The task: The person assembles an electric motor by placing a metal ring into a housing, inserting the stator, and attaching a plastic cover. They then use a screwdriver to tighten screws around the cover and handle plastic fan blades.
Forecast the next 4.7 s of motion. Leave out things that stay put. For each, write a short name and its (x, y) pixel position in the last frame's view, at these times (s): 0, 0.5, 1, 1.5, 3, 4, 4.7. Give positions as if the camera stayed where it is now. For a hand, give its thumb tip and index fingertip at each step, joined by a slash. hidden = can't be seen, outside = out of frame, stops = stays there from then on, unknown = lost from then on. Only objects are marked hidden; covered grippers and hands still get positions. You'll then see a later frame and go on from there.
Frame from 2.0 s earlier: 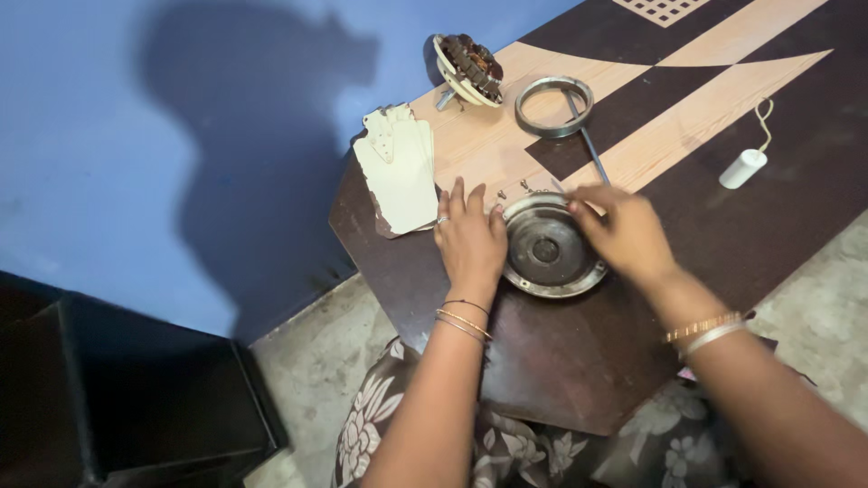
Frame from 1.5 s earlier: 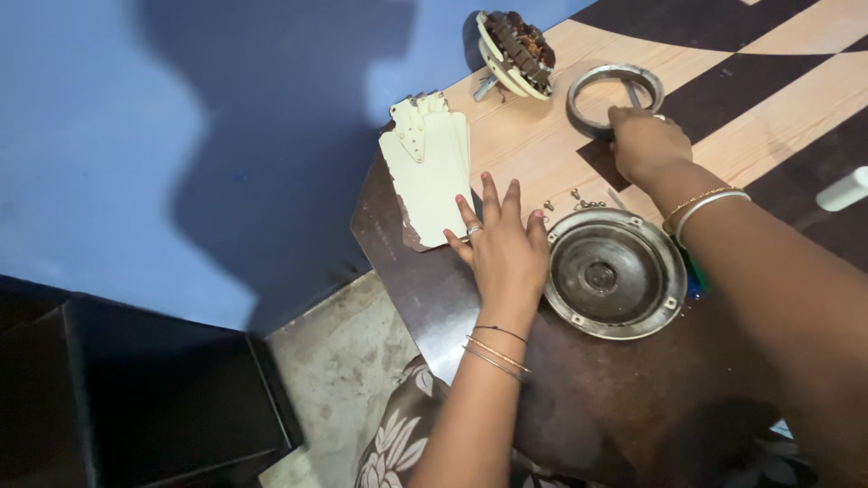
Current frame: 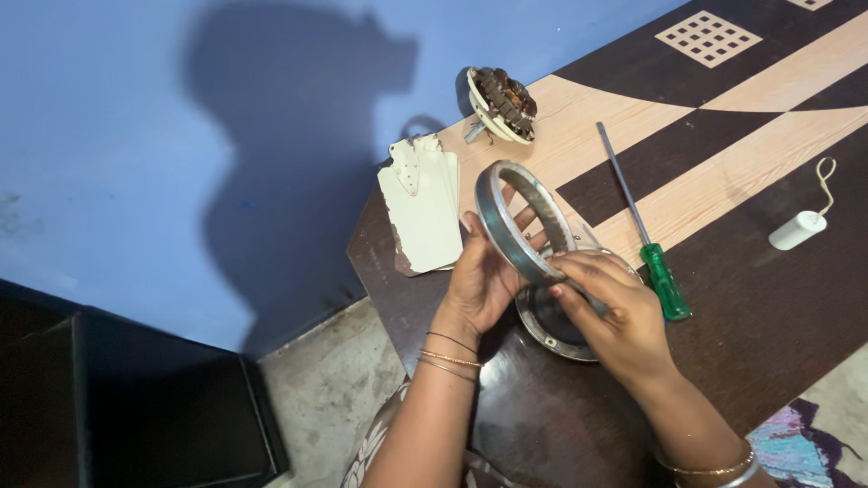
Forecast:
metal rotor ring: (525, 224) (579, 199) (591, 199) (564, 222) (585, 230) (618, 267) (576, 289)
left hand: (473, 214)/(511, 188) (522, 221)/(521, 206) (531, 226)/(528, 208) (500, 215)/(524, 207) (524, 228)/(535, 210) (533, 231)/(537, 217) (519, 258)/(513, 254)
right hand: (554, 291)/(553, 262) (632, 254)/(615, 240) (635, 253)/(623, 234) (610, 276)/(588, 255) (664, 238)/(632, 227) (629, 302)/(625, 200) (546, 341)/(555, 242)

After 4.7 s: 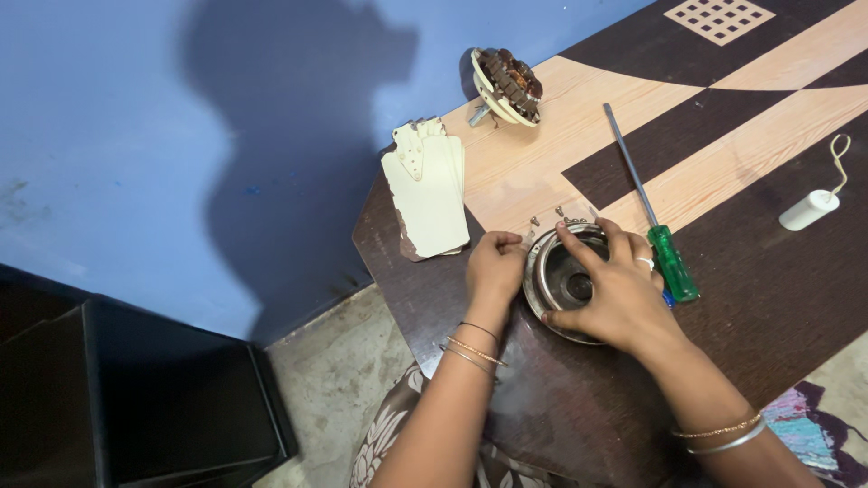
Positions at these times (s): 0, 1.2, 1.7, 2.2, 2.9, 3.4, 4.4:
metal rotor ring: (579, 275) (587, 282) (589, 277) (589, 256) (586, 246) (584, 269) (576, 269)
cream domed motor cover with dark metal interior: (576, 286) (587, 287) (588, 282) (594, 268) (592, 261) (585, 273) (581, 273)
left hand: (521, 245)/(515, 241) (538, 248)/(524, 273) (544, 241)/(527, 247) (532, 228)/(533, 255) (517, 225)/(539, 243) (542, 245)/(536, 243) (529, 251)/(515, 253)
right hand: (549, 328)/(557, 228) (629, 238)/(642, 207) (632, 248)/(631, 234) (645, 228)/(631, 215) (654, 221)/(626, 221) (635, 260)/(629, 229) (654, 254)/(674, 231)

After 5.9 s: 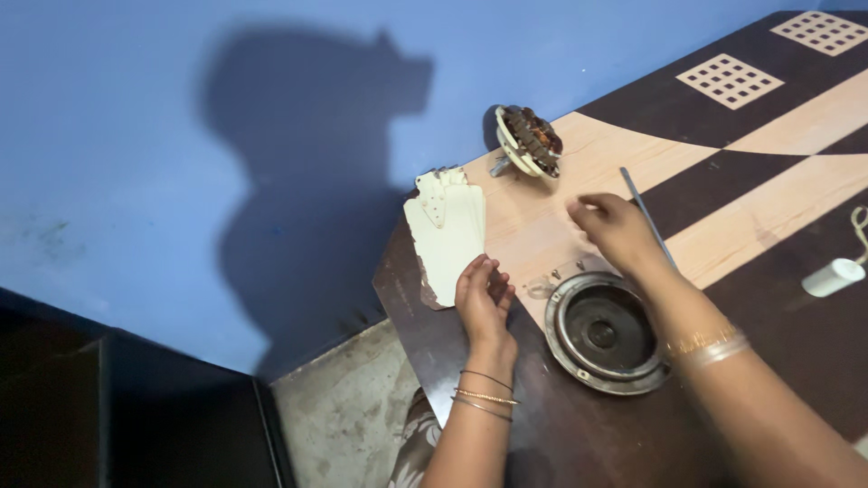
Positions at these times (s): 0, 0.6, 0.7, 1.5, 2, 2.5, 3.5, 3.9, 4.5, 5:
metal rotor ring: (610, 329) (610, 329) (610, 329) (610, 329) (625, 322) (655, 256) (572, 290) (568, 295) (576, 298) (580, 300)
copper-wound stator in cream housing: (528, 142) (554, 151) (557, 160) (508, 264) (532, 282) (534, 280) (558, 291) (557, 294) (564, 299) (571, 300)
left hand: (488, 264)/(486, 257) (491, 250)/(502, 243) (489, 246)/(501, 236) (472, 257)/(517, 235) (491, 268)/(543, 252) (479, 271)/(535, 249) (507, 280)/(556, 265) (513, 283)/(569, 273) (526, 279)/(579, 266) (519, 283)/(581, 269)
right hand: (575, 208)/(581, 204) (567, 180)/(558, 178) (575, 191)/(564, 189) (604, 295)/(602, 282) (572, 349)/(590, 339) (632, 308)/(651, 282) (576, 350)/(546, 326) (553, 368)/(541, 316) (538, 366)/(620, 239) (549, 368)/(628, 232)

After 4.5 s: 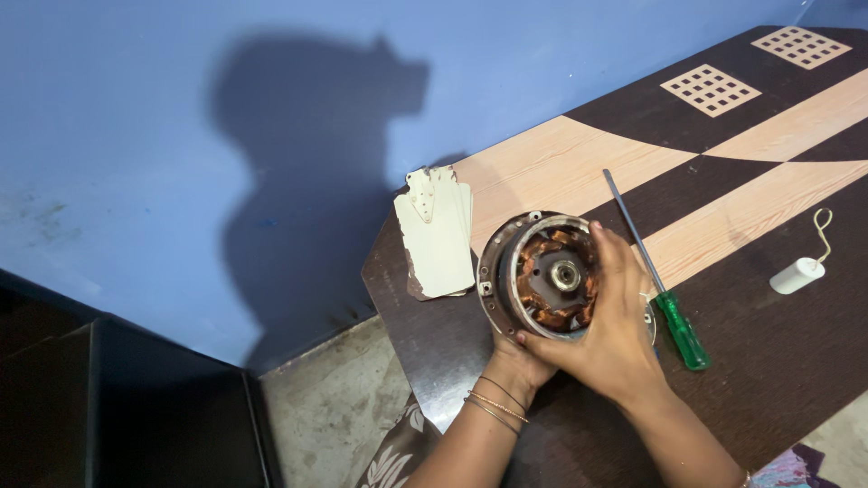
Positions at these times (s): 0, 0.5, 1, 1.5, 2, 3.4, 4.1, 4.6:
right hand: (521, 342)/(601, 222) (531, 345)/(609, 216) (538, 350)/(609, 221) (548, 357)/(619, 213) (535, 350)/(603, 222) (534, 309)/(551, 234) (666, 242)/(667, 217) (551, 298)/(578, 221)

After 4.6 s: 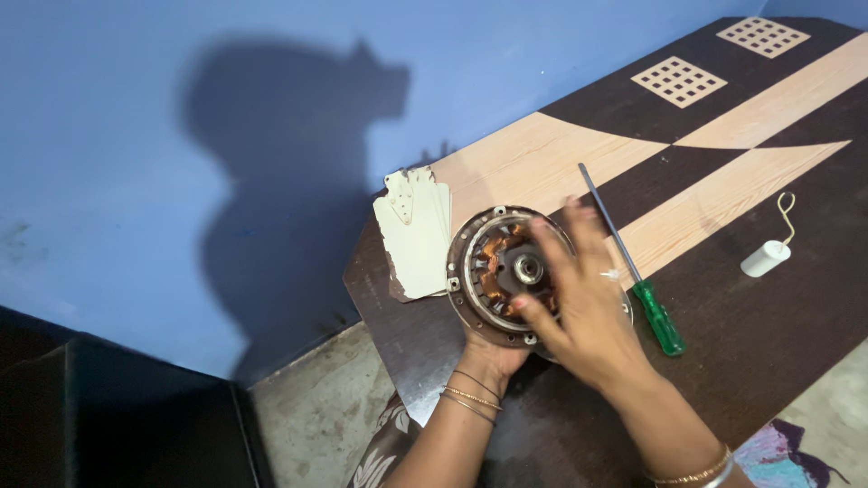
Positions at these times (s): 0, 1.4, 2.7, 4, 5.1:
cream domed motor cover with dark metal interior: (623, 312) (623, 312) (623, 312) (586, 226) (528, 287)
copper-wound stator in cream housing: (514, 274) (522, 269) (523, 275) (512, 268) (481, 280)
right hand: (519, 298)/(541, 220) (494, 333)/(529, 215) (494, 311)/(510, 232) (640, 231)/(652, 233) (504, 333)/(553, 216)

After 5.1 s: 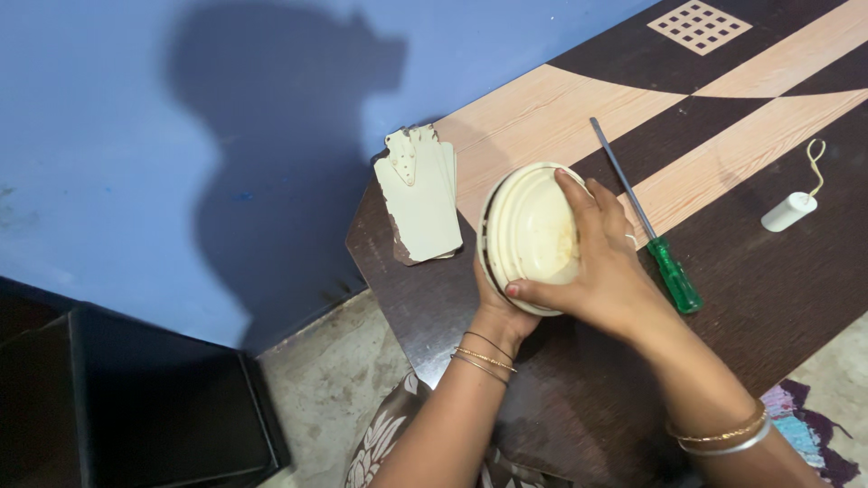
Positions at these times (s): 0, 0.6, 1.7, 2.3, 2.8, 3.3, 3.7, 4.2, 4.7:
cream domed motor cover with dark metal interior: (542, 239) (548, 238) (642, 211) (587, 222) (545, 245) (549, 248) (558, 254) (560, 254) (578, 240)
copper-wound stator in cream housing: (488, 244) (497, 241) (532, 240) (517, 242) (499, 241) (504, 239) (511, 243) (520, 258) (532, 247)
left hand: (494, 217)/(546, 197) (477, 211)/(536, 198) (479, 217)/(534, 207) (471, 217)/(524, 205) (494, 218)/(545, 205) (495, 216)/(550, 212) (508, 213)/(544, 216) (514, 217)/(555, 226) (496, 219)/(545, 220)
right hand: (513, 296)/(564, 175) (530, 297)/(563, 177) (665, 276)/(678, 144) (585, 307)/(607, 163) (552, 317)/(531, 212) (560, 320)/(530, 227) (566, 323)/(529, 256) (549, 317)/(565, 215) (563, 309)/(599, 184)

